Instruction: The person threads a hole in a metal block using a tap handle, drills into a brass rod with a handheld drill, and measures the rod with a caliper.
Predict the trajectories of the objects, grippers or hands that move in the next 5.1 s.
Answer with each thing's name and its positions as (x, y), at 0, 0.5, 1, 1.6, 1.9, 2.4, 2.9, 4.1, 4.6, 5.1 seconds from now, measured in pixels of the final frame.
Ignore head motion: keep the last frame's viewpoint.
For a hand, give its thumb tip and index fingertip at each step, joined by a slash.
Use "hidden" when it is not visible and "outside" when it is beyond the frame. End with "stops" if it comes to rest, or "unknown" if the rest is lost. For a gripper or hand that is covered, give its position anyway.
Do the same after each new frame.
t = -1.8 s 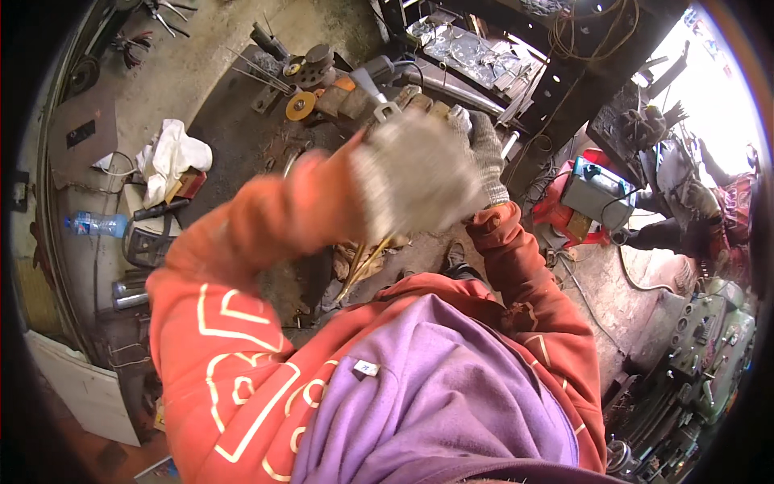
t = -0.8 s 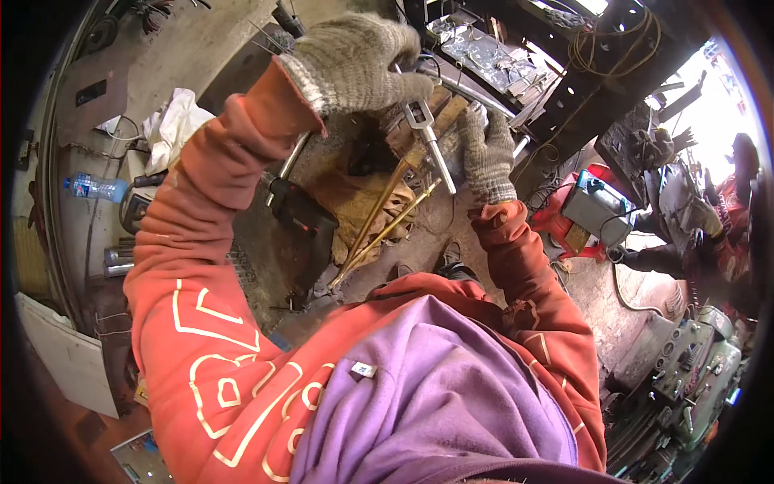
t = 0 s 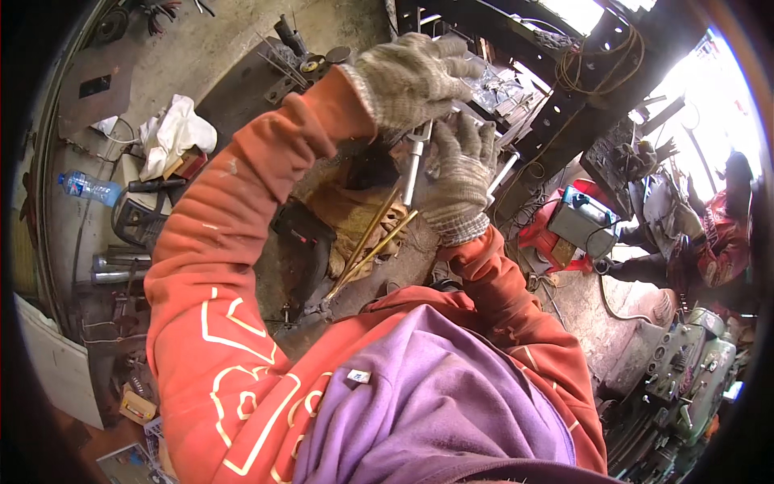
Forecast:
steel tap wrench: (420, 131) (422, 128) (424, 126) (430, 121) (427, 123) (423, 126) (436, 157) (422, 121) (425, 135) (419, 130)
left hand: (456, 96)/(468, 86) (478, 169)/(473, 159) (402, 210)/(387, 200) (401, 152)/(383, 142) (476, 199)/(472, 181) (398, 88)/(404, 89) (450, 147)/(447, 133) (369, 218)/(380, 207) (427, 121)/(427, 107) (444, 130)/(451, 117)
right hand: (410, 155)/(439, 119) (399, 172)/(408, 147) (406, 149)/(427, 129) (410, 149)/(430, 131) (416, 166)/(426, 131) (404, 146)/(419, 126) (413, 148)/(425, 122) (409, 148)/(425, 130) (406, 151)/(422, 127) (405, 150)/(428, 116)

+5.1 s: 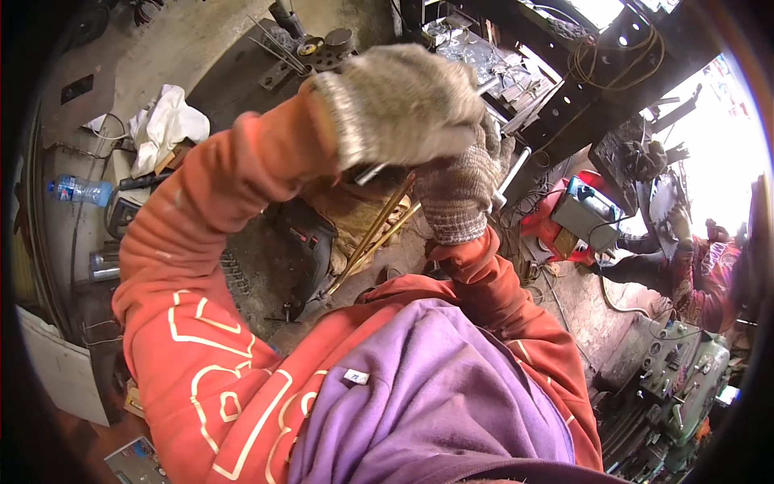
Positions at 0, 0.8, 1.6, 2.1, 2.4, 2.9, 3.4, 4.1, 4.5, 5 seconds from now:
steel tap wrench: (429, 127) (447, 146) (312, 211) (349, 203) stops
brass rod frame: (377, 232) (377, 232) (377, 232) (414, 171) (414, 181) (377, 276) (366, 352) (394, 275) (393, 257) (367, 309)
steel vise handle: (513, 173) (513, 173) (513, 173) (512, 178) (490, 202) stops
left hand: (458, 130)/(466, 115) (433, 150)/(454, 125) (323, 195)/(318, 191) (419, 208)/(408, 191) (418, 209)/(401, 179) (371, 318)/(361, 312) (294, 385)/(300, 384) (404, 280)/(406, 270) (408, 271)/(408, 264) (384, 296)/(390, 301)
right hand: (412, 146)/(438, 108) (484, 131)/(457, 105) (372, 291)/(350, 229) (539, 168)/(522, 169) (440, 276)/(439, 273) (417, 242)/(418, 251) (339, 314)/(356, 329) (369, 283)/(361, 275) (376, 272)/(367, 264) (400, 285)/(400, 270)

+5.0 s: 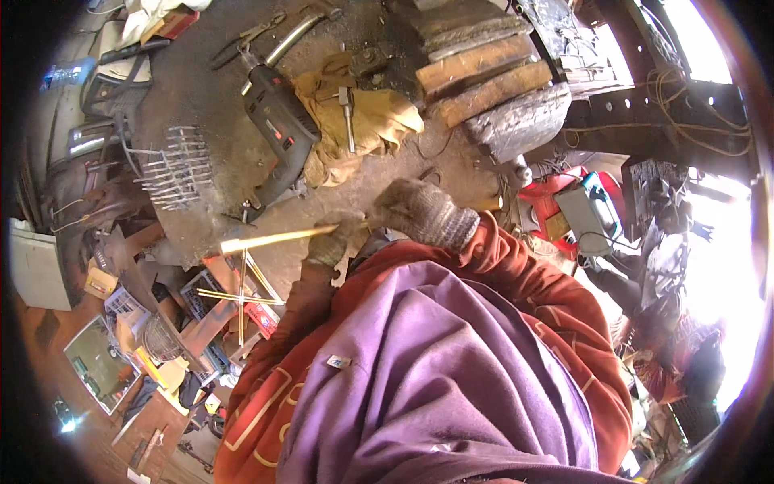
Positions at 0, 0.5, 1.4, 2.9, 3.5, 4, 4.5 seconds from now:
brass rod frame: (333, 227) (304, 289) (290, 276) (308, 308) (360, 275) (433, 263) (447, 269)
left hand: (356, 215)/(361, 221) (278, 255)/(292, 265) (246, 272)/(262, 284) (325, 278)/(318, 276) (386, 241)/(393, 219) (438, 248)/(437, 226) (467, 259)/(466, 246)
right hand: (376, 216)/(382, 196) (367, 309)/(368, 295) (400, 247)/(403, 236) (328, 317)/(318, 302) (355, 253)/(352, 238) (438, 249)/(440, 235) (495, 201)/(497, 197)

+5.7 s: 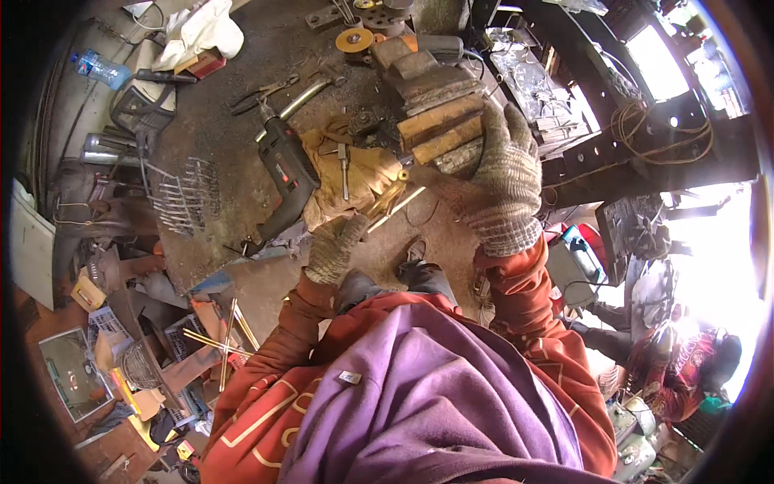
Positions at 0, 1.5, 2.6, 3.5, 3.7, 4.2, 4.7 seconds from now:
brass rod frame: (385, 203) (411, 174) (424, 170) (423, 165) (419, 164) (382, 188) (382, 188)
steel vise handle: hidden hidden (473, 232) (525, 205) (532, 194) (532, 194) (518, 211)
left hand: (363, 220)/(366, 233) (380, 204)/(380, 202) (393, 198)/(403, 183) (391, 198)/(402, 186) (391, 197)/(400, 187) (355, 153)/(359, 157) (287, 143)/(271, 135)
right hand: (423, 173)/(495, 101) (439, 155)/(494, 112) (430, 232)/(438, 222) (552, 126)/(569, 110) (546, 108)/(561, 97) (581, 118)/(589, 107) (524, 146)/(549, 151)

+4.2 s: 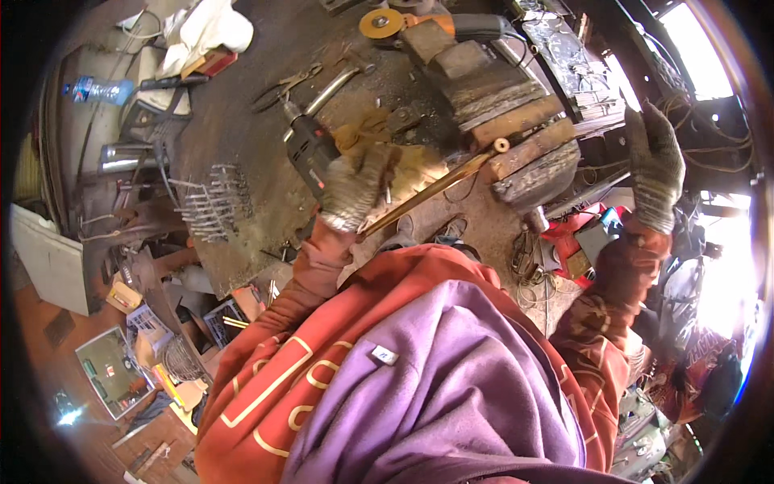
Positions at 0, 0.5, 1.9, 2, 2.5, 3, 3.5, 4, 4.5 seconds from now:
steel tap wrench: (380, 157) (380, 157) (380, 157) (380, 157) (380, 157) (330, 147) (270, 138) (357, 129) (508, 134)
steel vise handle: (583, 197) (560, 207) (578, 198) stops
dark handheld electric drill: (312, 155) (334, 165) (322, 187) (325, 183) (311, 218) (312, 194) stops
left hand: (392, 154)/(395, 156) (316, 148)/(296, 139) (333, 124)/(324, 130) (322, 127)/(314, 136) (334, 129)/(321, 125) (380, 138)/(368, 110) (271, 134)/(280, 147) (532, 137)/(530, 141) (527, 125)/(507, 126)
right hand: (629, 117)/(637, 104) (567, 138)/(591, 141) (358, 251)/(367, 236) (341, 246)/(345, 225) (358, 246)/(365, 228) (419, 257)/(417, 234) (471, 271)/(469, 245) (541, 144)/(569, 99) (539, 126)/(534, 116)

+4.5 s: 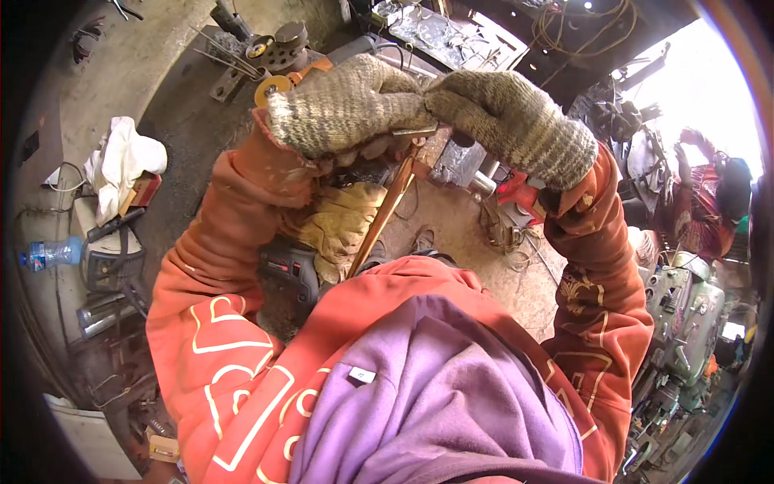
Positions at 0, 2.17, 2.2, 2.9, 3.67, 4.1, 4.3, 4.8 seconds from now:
steel tap wrench: (417, 128) (427, 134) (431, 132) (428, 121) (434, 114) (434, 120) hidden hidden
left hand: (429, 113)/(415, 123) (467, 51)/(451, 31) (460, 41)/(437, 11) (392, 62)/(408, 50) (445, 167)/(434, 119) (388, 64)/(420, 52) (427, 49)/(446, 37) (476, 177)/(469, 130)
right hand: (439, 108)/(432, 102) (433, 108)/(422, 122) (434, 107)/(423, 124) (448, 119)/(455, 63) (380, 73)/(378, 44) (426, 153)/(445, 66) (357, 201)/(376, 96) (388, 50)/(384, 33)

